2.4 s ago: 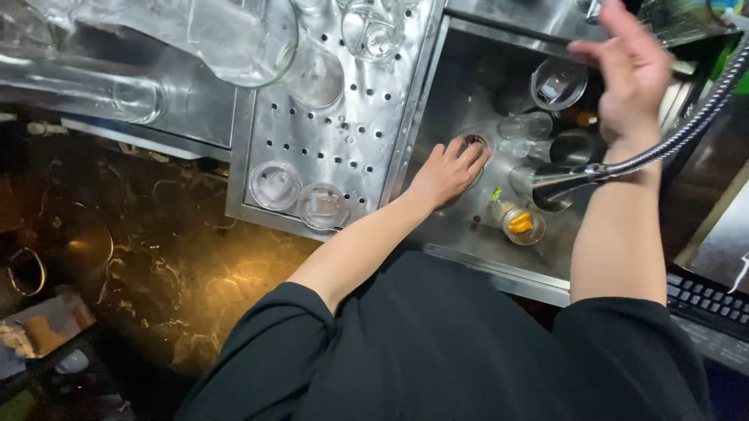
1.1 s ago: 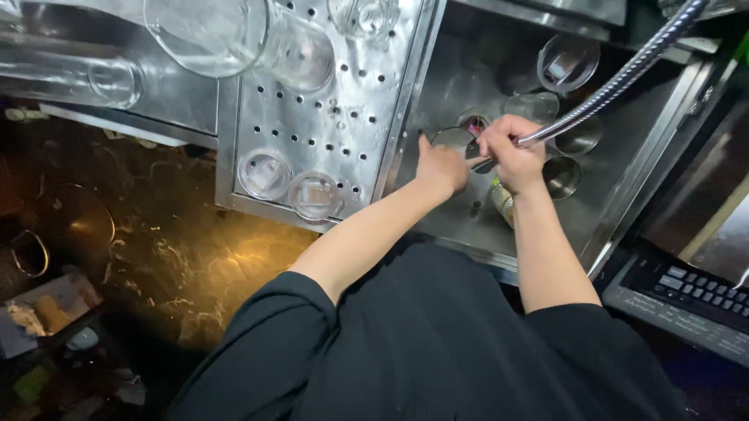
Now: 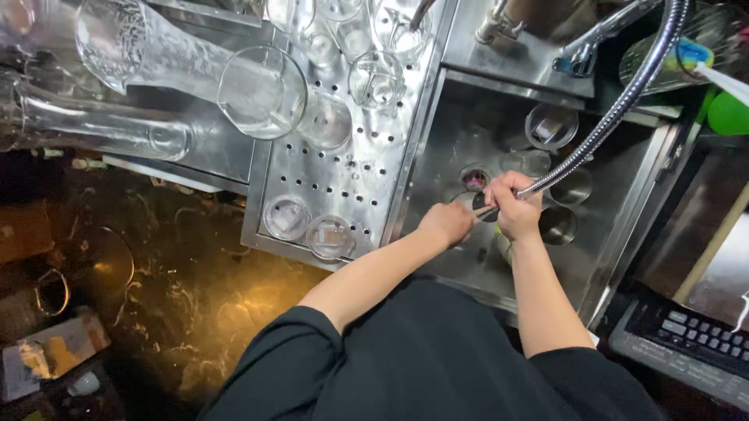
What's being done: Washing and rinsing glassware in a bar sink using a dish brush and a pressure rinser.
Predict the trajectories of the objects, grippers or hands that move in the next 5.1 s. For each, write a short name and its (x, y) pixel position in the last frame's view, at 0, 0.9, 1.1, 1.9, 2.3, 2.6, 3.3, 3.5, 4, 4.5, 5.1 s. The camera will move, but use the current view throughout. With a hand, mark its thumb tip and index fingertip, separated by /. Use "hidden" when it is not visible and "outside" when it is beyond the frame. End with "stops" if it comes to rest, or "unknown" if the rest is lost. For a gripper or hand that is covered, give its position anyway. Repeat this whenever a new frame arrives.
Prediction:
flexible chrome spray faucet: (603, 131) (598, 125) (594, 129) (589, 124) (591, 119) (591, 119) (701, 105) stops
tall flared glass pitcher: (466, 213) (467, 189) (462, 196) (460, 182) (459, 187) (446, 195) (459, 214) (474, 221) (503, 235) (538, 249) (550, 254)
left hand: (466, 226)/(463, 220) (471, 213)/(461, 210) (459, 212)/(455, 205) (458, 197)/(457, 203) (453, 204)/(449, 206) (447, 209)/(445, 211) (462, 202)/(448, 201) (466, 197)/(456, 202) (477, 189)/(474, 193) (487, 200)/(481, 212) (496, 199)/(480, 206)
right hand: (491, 181)/(501, 202) (488, 175)/(496, 199) (490, 173)/(497, 197) (484, 159)/(487, 181) (528, 157)/(534, 114) (539, 72)/(560, 48) (629, 181)/(650, 183) (541, 232)/(543, 226) (556, 239)/(526, 225) (636, 253)/(569, 230) (639, 280)/(585, 235)

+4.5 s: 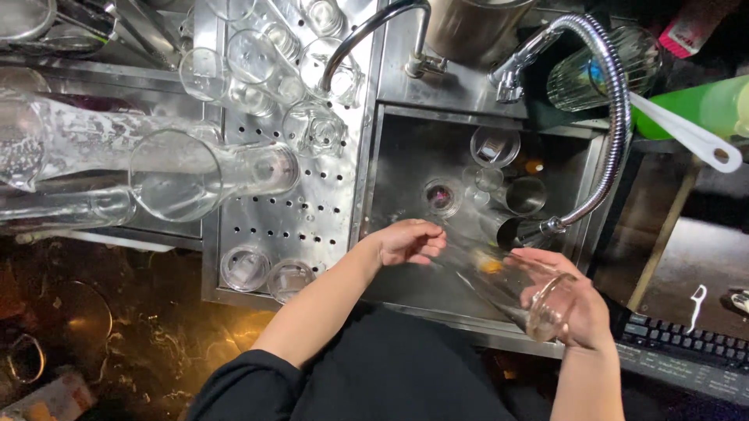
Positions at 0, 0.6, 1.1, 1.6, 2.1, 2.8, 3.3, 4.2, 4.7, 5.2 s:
tall flared glass pitcher: (497, 275) (507, 281) (465, 266) (212, 329) (38, 246) (68, 229) stops
round clear plastic lid: (495, 145) (495, 145) (495, 145) (495, 145) (495, 145) (495, 145) (475, 149) (409, 224) (421, 229) (429, 248)
tall clear glass carafe: hidden hidden hidden hidden (464, 158) (464, 158) (458, 162) (395, 235) stops
left hand: (445, 229)/(440, 241) (451, 229)/(437, 237) (474, 305)/(463, 310) (207, 393)/(213, 398) (46, 263)/(31, 285) outside/(17, 277) (256, 262)/(259, 261) (398, 253)/(391, 219) (418, 233)/(418, 231) (427, 244)/(424, 245)
right hand: (579, 280)/(522, 255) (583, 311)/(534, 262) (508, 260)/(479, 247) (391, 261)/(392, 236) (326, 288)/(317, 264) (434, 216)/(441, 199) (454, 167)/(489, 132) (394, 254)/(406, 205) (548, 252)/(572, 253) (490, 156)/(516, 134)

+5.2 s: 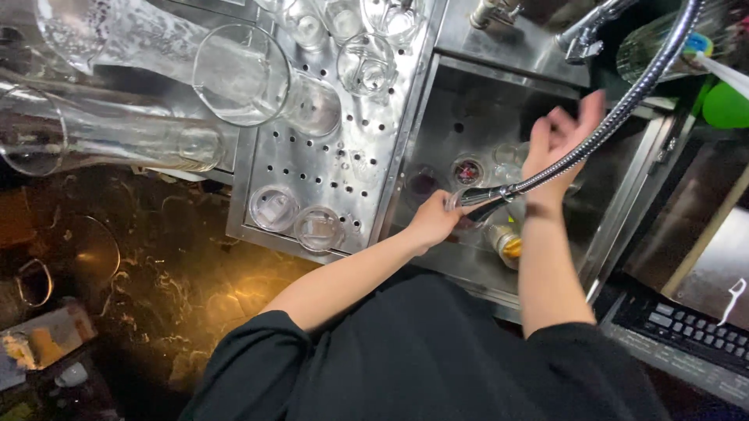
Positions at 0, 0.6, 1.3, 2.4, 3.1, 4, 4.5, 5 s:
flexible chrome spray faucet: (620, 115) (620, 115) (620, 115) (620, 115) (548, 149) (569, 133) (561, 127) (553, 144)
round clear plastic lid: (463, 210) (481, 204) (470, 167) (440, 41) stops
tall clear glass carafe: (438, 194) (445, 190) (440, 179) (433, 203) (429, 193) (429, 187) (422, 186) (428, 187)
chrome faucet lever: (582, 48) (582, 48) (578, 48) (565, 50) stops
left hand: (461, 206)/(457, 208) (463, 205)/(468, 192) (446, 175)/(450, 163) (430, 213)/(430, 209) (435, 215)/(440, 218) (447, 204)/(441, 207) (443, 199)/(436, 210) (433, 202)/(443, 182)
right hand: (547, 119)/(582, 97) (548, 103)/(587, 41) (565, 39)/(568, 39) (555, 144)/(526, 97) (470, 183)/(465, 173) (458, 184)/(464, 167) (450, 186)/(457, 166) (457, 205)/(456, 184)

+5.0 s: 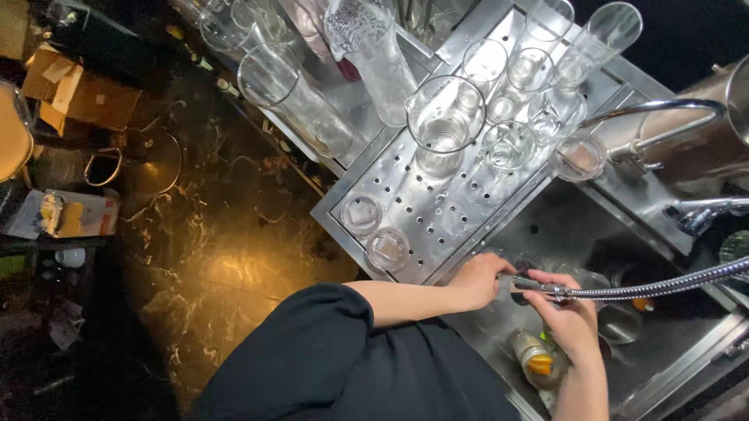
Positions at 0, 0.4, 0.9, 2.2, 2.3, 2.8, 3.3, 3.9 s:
flexible chrome spray faucet: (655, 289) (649, 282) (653, 286) (693, 307) stops
tall clear glass carafe: (501, 267) (499, 269) (503, 271) (527, 306) (534, 314) (552, 367) (571, 383) (478, 284)
chrome faucet lever: (691, 218) (691, 218) (691, 218) hidden hidden (727, 219) (705, 222) (705, 222)
left hand: (495, 281)/(512, 270) (482, 264)/(490, 261) (503, 296)/(503, 298) (550, 258)/(538, 262) (554, 258)/(544, 263) (540, 276)/(535, 285) (564, 301)/(548, 304) (467, 334)/(479, 227)
right hand: (527, 295)/(534, 277) (527, 284)/(533, 270) (537, 293)/(543, 277) (643, 325)/(638, 278) (672, 289)/(685, 259) (710, 222)/(710, 230) (648, 399)/(645, 361) (447, 296)/(505, 260)

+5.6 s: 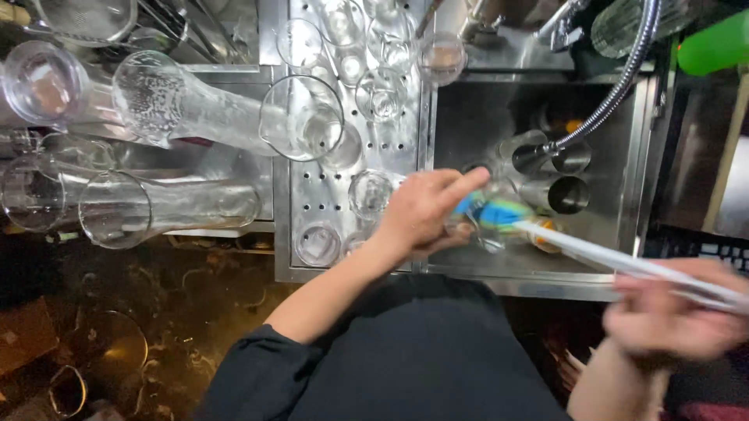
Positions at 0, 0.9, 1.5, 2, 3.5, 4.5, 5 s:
tall clear glass carafe: (427, 205) (425, 212) (419, 209) (417, 209) (403, 197) (439, 177) (380, 195)
rainbow sponge brush with white handle: (591, 251) (438, 217) (434, 205) (519, 235) (563, 222) (557, 160) (451, 203)
left hand: (474, 220)/(484, 170) (477, 232)/(505, 230) (476, 222)/(502, 218) (458, 216)/(502, 205) (430, 198)/(460, 169) (457, 211)/(412, 151) (435, 213)/(351, 181)
right hand: (651, 272)/(673, 280) (481, 256)/(484, 261) (496, 248)/(495, 254) (558, 253)/(548, 247) (647, 215)/(636, 210) (587, 228)/(584, 208) (491, 239)/(477, 220)

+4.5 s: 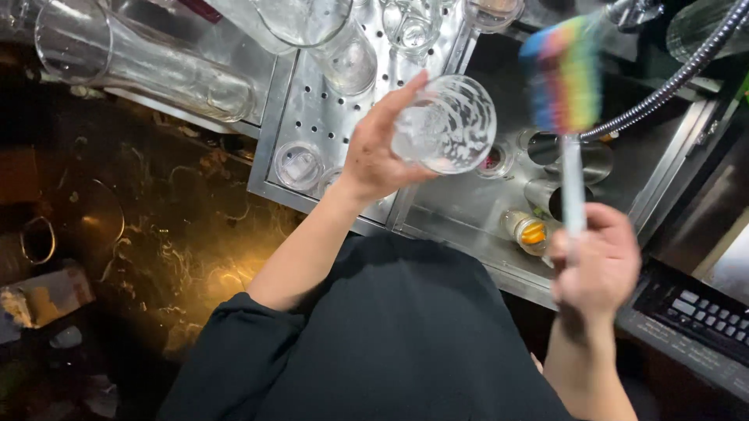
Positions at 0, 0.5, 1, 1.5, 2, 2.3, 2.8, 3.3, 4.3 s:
tall clear glass carafe: (439, 126) (373, 131) (363, 127) (361, 113) (369, 111) (369, 116) (372, 116) (375, 94) (370, 100)
rainbow sponge brush with white handle: (570, 158) (445, 170) (444, 182) (443, 155) (448, 165) (446, 158) (444, 168) (448, 149) (442, 159)
left hand: (445, 171)/(419, 85) (423, 170)/(346, 104) (409, 163)/(343, 111) (406, 154)/(337, 99) (415, 152)/(337, 91) (391, 155)/(337, 86) (412, 166)/(358, 93) (415, 143)/(349, 82) (416, 140)/(333, 74)
right hand: (572, 237)/(577, 217) (472, 220)/(465, 196) (469, 225)/(460, 201) (473, 219)/(466, 193) (470, 213)/(462, 188) (474, 211)/(466, 184) (469, 212)/(461, 188) (473, 210)/(464, 184) (461, 208)/(452, 183)

